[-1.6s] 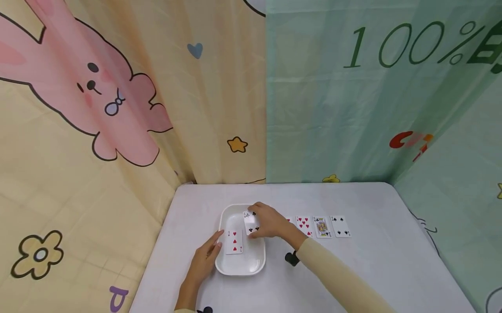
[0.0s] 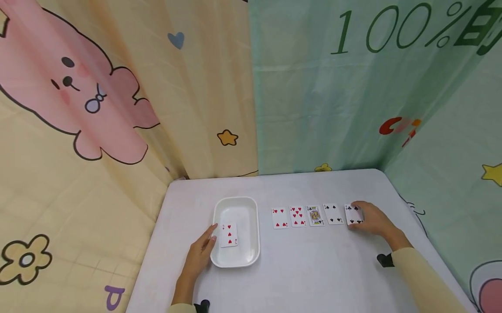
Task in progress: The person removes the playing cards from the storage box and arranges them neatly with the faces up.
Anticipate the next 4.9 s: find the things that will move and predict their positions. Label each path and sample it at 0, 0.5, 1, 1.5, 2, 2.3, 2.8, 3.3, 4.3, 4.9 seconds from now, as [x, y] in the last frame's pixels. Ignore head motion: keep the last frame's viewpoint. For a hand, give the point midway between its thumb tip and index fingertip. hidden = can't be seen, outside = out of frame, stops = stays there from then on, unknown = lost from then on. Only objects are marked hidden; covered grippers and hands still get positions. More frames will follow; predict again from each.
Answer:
right hand: [351, 217] [349, 215] [351, 214] [352, 211] [336, 203] [321, 201] [288, 203] [257, 210] [226, 233] [227, 237]

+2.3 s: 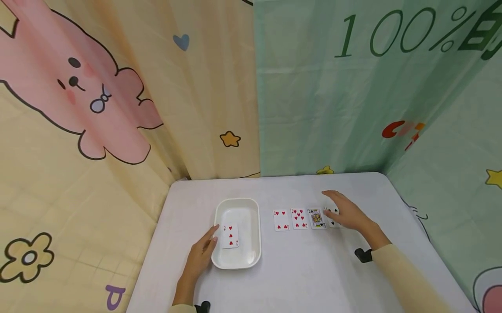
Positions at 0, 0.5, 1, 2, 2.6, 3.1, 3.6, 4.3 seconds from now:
right hand: [322, 204] [290, 206] [258, 212] [227, 234] [228, 239] [227, 239] [224, 240] [225, 236]

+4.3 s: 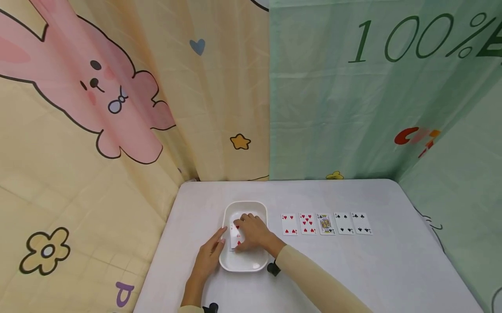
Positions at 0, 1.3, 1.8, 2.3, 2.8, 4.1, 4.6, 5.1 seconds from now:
three of hearts card: [238, 236] [279, 230] [291, 244] [293, 252] stops
right hand: [233, 238] [274, 232] [287, 248] [290, 254] [290, 253] [253, 225] [240, 234] [233, 240]

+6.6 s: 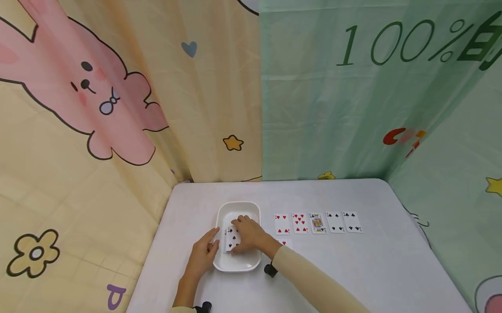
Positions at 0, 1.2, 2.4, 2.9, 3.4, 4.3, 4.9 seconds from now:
five of spades card: [233, 238] [272, 227] [304, 249] stops
right hand: [229, 239] [269, 230] [301, 251] [301, 249] [284, 229] [239, 228] [229, 242]

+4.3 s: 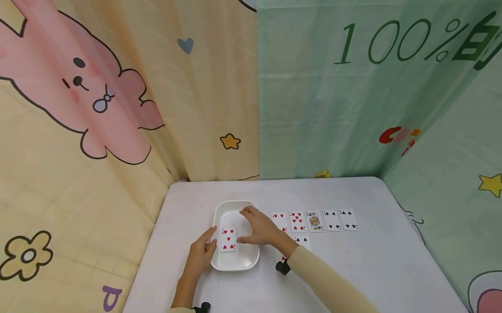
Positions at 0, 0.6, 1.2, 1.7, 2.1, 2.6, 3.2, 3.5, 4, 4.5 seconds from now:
five of hearts card: [228, 240] [228, 240] [228, 241] [229, 240] [231, 236] [244, 230] [264, 226] [274, 226] [295, 229] [311, 238]
right hand: [236, 227] [226, 241] [226, 244] [226, 242] [229, 237] [243, 231] [262, 228] [273, 228] [292, 231] [310, 239]

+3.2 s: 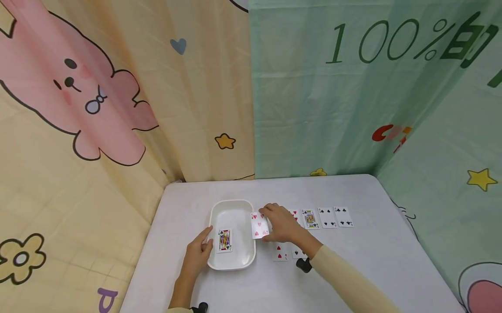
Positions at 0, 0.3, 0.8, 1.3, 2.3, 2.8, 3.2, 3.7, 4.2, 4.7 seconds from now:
five of hearts card: [260, 224] [270, 224] [290, 226] [306, 235] [319, 245] stops
right hand: [258, 227] [269, 227] [288, 229] [305, 236] [320, 246] [306, 233] [272, 219] [242, 221] [227, 232] [222, 236]

